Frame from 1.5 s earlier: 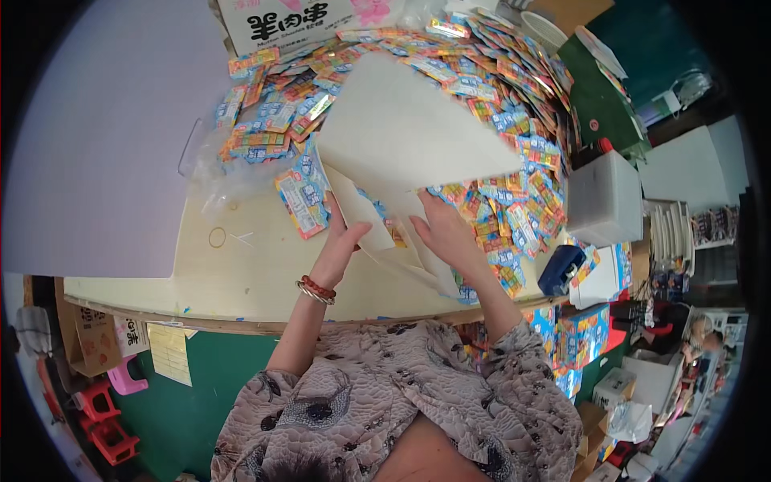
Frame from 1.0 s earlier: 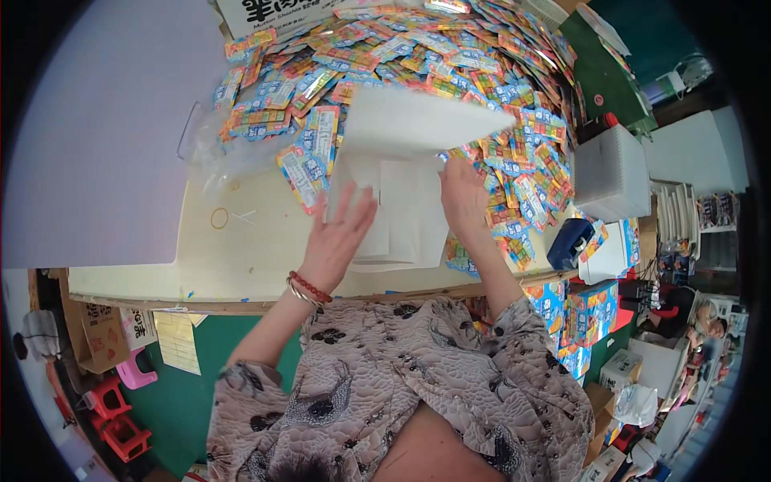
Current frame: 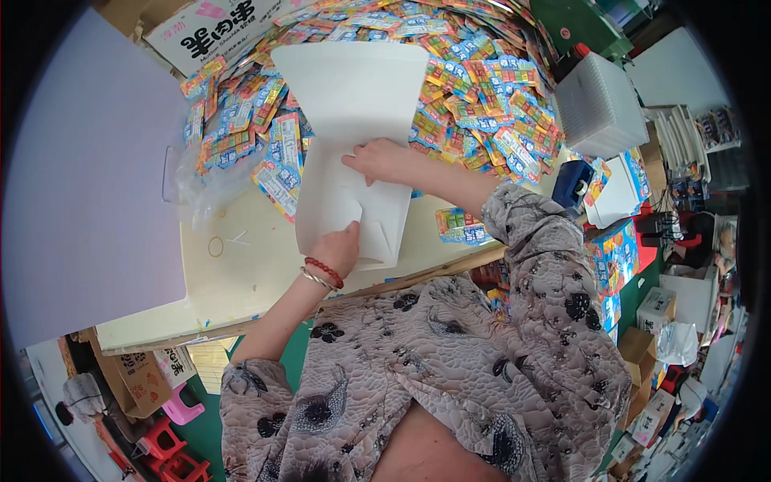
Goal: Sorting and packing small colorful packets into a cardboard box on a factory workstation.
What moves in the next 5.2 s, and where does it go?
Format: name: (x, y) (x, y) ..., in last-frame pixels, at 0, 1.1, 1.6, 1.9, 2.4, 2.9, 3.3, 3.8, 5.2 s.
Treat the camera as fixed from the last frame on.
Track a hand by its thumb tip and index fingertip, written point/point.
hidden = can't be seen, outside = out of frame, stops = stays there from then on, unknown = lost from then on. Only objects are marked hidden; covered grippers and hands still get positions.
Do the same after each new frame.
white cardboard display box with lid: (353, 169) (361, 171) (360, 163) (360, 163) (360, 163) (360, 163) (360, 163) (360, 163) (230, 237)
clear ribbed plastic tray: (617, 99) (617, 99) (617, 99) (617, 99) (617, 99) (619, 93) (648, 19) (350, 183) (256, 269)
left hand: (353, 236)/(347, 236) (366, 250)/(356, 203) (369, 250)/(359, 204) (368, 253)/(358, 207) (365, 255)/(356, 207) (368, 253)/(358, 206) (378, 251)/(363, 205) (275, 229)/(263, 206) (227, 309)/(220, 299)
right hand: (365, 174)/(356, 166) (606, 218)/(605, 216) (628, 133)/(630, 126) (629, 134)/(630, 132) (628, 131)/(629, 132) (632, 106)/(633, 107) unknown

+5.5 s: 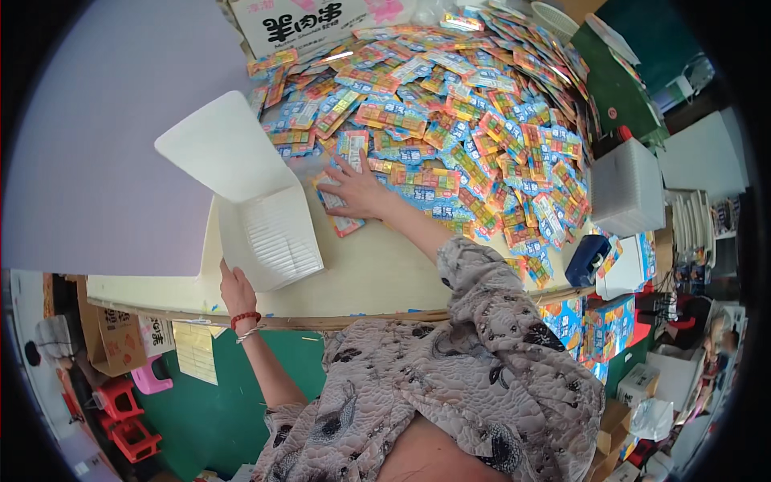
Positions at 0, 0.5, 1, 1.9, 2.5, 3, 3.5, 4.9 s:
stack of colorful packets: (340, 205) (386, 218) (384, 224) (378, 233) (384, 257) (388, 265) (392, 256) (385, 244)
colorful packet with white label: (352, 151) (398, 172) (398, 163) (428, 232) (458, 217) (419, 239) hidden hidden
left hand: (233, 265)/(221, 253) (387, 267)/(362, 235) (396, 226)/(354, 191) (362, 215)/(352, 207) (366, 236)/(356, 227) (370, 241)/(361, 234) (373, 235)/(361, 230) (377, 264)/(353, 243)
right hand: (330, 212)/(321, 184) (412, 195)/(417, 169) (406, 172)/(412, 158) (437, 231)/(442, 226) (460, 227)/(472, 216) (429, 272)/(439, 236) (426, 258)/(447, 229) (420, 265)/(434, 251)

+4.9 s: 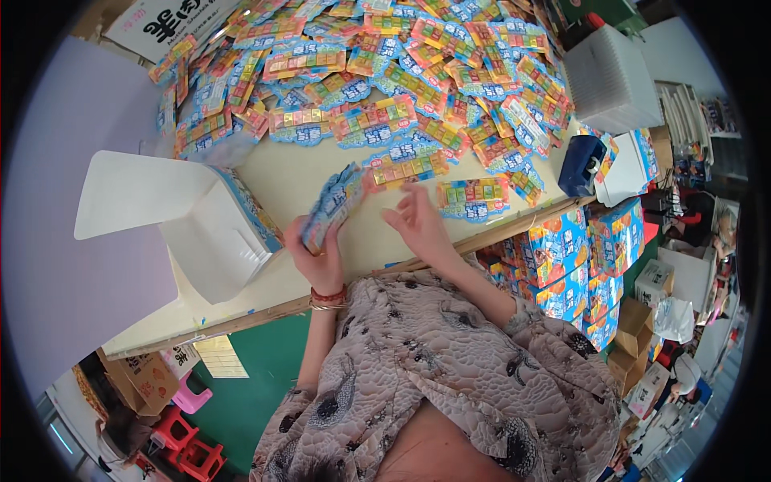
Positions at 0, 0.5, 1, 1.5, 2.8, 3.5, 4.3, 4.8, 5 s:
stack of colorful packets: (334, 207) (374, 213) (372, 239) (348, 209) (374, 212) (378, 215) (377, 211) (367, 219) (356, 227)
left hand: (337, 228)/(302, 216) (359, 232)/(315, 200) (361, 257)/(341, 213) (352, 239)/(330, 222) (362, 240)/(345, 212) (367, 238)/(350, 209) (371, 238)/(339, 196) (359, 242)/(331, 216) (351, 240)/(286, 212)
right hand: (382, 216)/(396, 193) (375, 215)/(374, 187) (381, 222)/(364, 184) (393, 139)/(391, 119) (424, 100)/(432, 65) (399, 116)/(406, 64) (387, 139)/(386, 121) (378, 171)/(373, 159) (370, 204)/(364, 197)

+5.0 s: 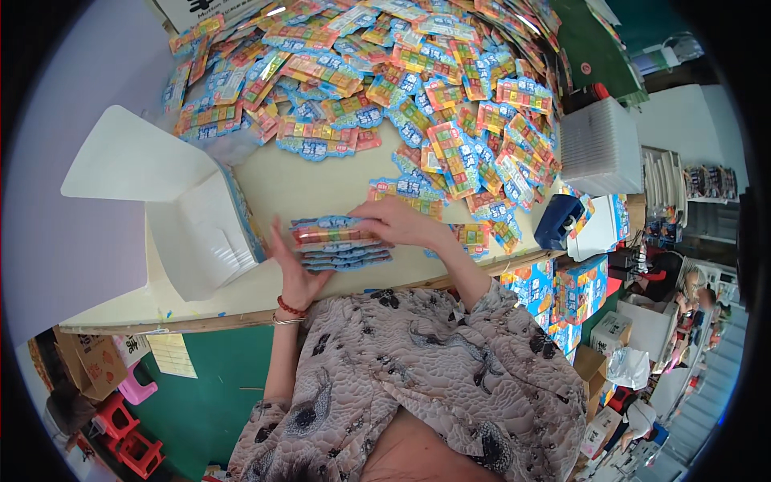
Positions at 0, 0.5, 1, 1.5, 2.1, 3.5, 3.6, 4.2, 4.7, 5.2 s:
stack of colorful packets: (343, 248) (354, 240) (362, 242) (360, 244) (360, 251) (362, 249) (362, 249) (364, 251) (364, 256) (365, 266)
colorful candy packet: hidden hidden hidden hidden hidden hidden hidden (373, 100) (304, 200) (304, 200)
left hand: (334, 260)/(278, 221) (348, 266)/(329, 222) (355, 266)/(338, 230) (357, 264)/(335, 230) (360, 279)/(331, 220) (356, 272)/(337, 231) (356, 272)/(337, 230) (352, 278)/(336, 236) (351, 283)/(336, 240) (355, 296)/(330, 232)
right hand: (361, 229)/(356, 221) (443, 160)/(463, 141) (347, 65)/(357, 56) (335, 124)/(342, 111) (333, 115)/(339, 85) (425, 91)/(427, 91) (416, 91)/(420, 91) (399, 151)/(393, 143) (393, 172)/(391, 165) (346, 234)/(339, 231)

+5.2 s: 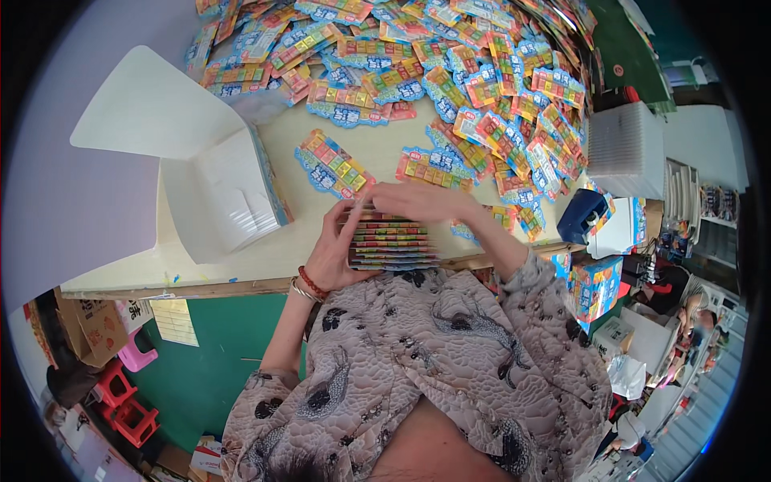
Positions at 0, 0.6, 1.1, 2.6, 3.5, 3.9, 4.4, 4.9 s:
stack of colorful packets: (392, 239) (392, 239) (391, 218) (389, 220) (233, 233) (220, 210) (238, 211) (243, 212)
colorful candy packet: (334, 165) (381, 136) (392, 135) stops
left hand: (377, 270)/(360, 199) (375, 277)/(362, 206) (372, 252)/(333, 179) (373, 252)/(345, 184) (239, 269)/(178, 223) (236, 245)/(195, 188) (248, 242)/(216, 180) (238, 230)/(234, 183)
right hand: (376, 203)/(367, 200) (406, 176)/(394, 156) (453, 209)/(428, 166) (423, 204)/(421, 170) (299, 169)/(284, 126) (255, 215)/(216, 159) (281, 211)/(283, 204) (286, 201)/(282, 195)

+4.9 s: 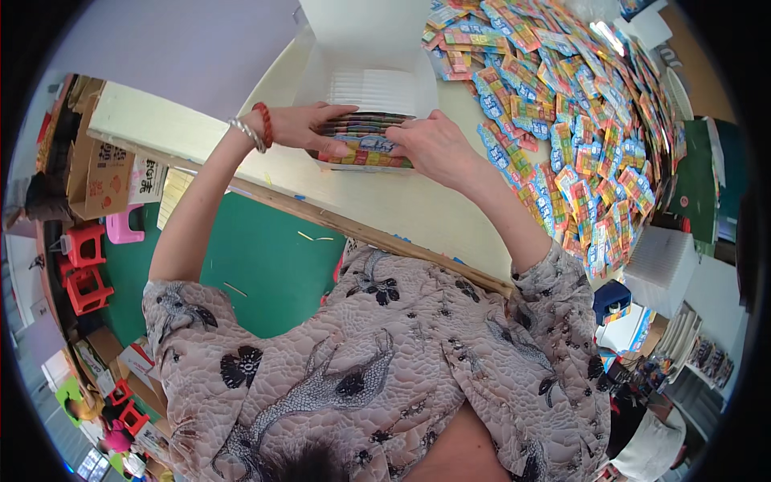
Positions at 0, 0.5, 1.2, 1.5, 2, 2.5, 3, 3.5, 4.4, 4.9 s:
white cardboard display box with lid: (367, 75) (367, 75) (367, 75) (367, 75) (367, 75) (397, 76) (453, 24) (446, 34) stops
clear ribbed plastic tray: (371, 94) (371, 94) (371, 94) (379, 97) (390, 101) (399, 105) (459, 55) (449, 59) stops
stack of colorful packets: (365, 137) (368, 134) (376, 126) (381, 126) (390, 127) (406, 140) (452, 94) stops
left hand: (347, 151)/(353, 110) (338, 167)/(350, 109) (350, 146)/(369, 75) (385, 119)/(392, 71) (417, 120)/(404, 77) (367, 154)/(391, 102) (401, 113)/(437, 57) (406, 181)/(424, 142) (399, 210)/(413, 189) (400, 212)/(415, 192)
right hand: (401, 153)/(401, 146) (390, 164)/(393, 162) (406, 148)/(409, 147) (418, 144)/(411, 139) (435, 140)/(422, 134) (428, 112)/(436, 102) (490, 79)/(492, 76) (494, 221)/(499, 209) (480, 219)/(479, 211) (479, 222)/(478, 212)

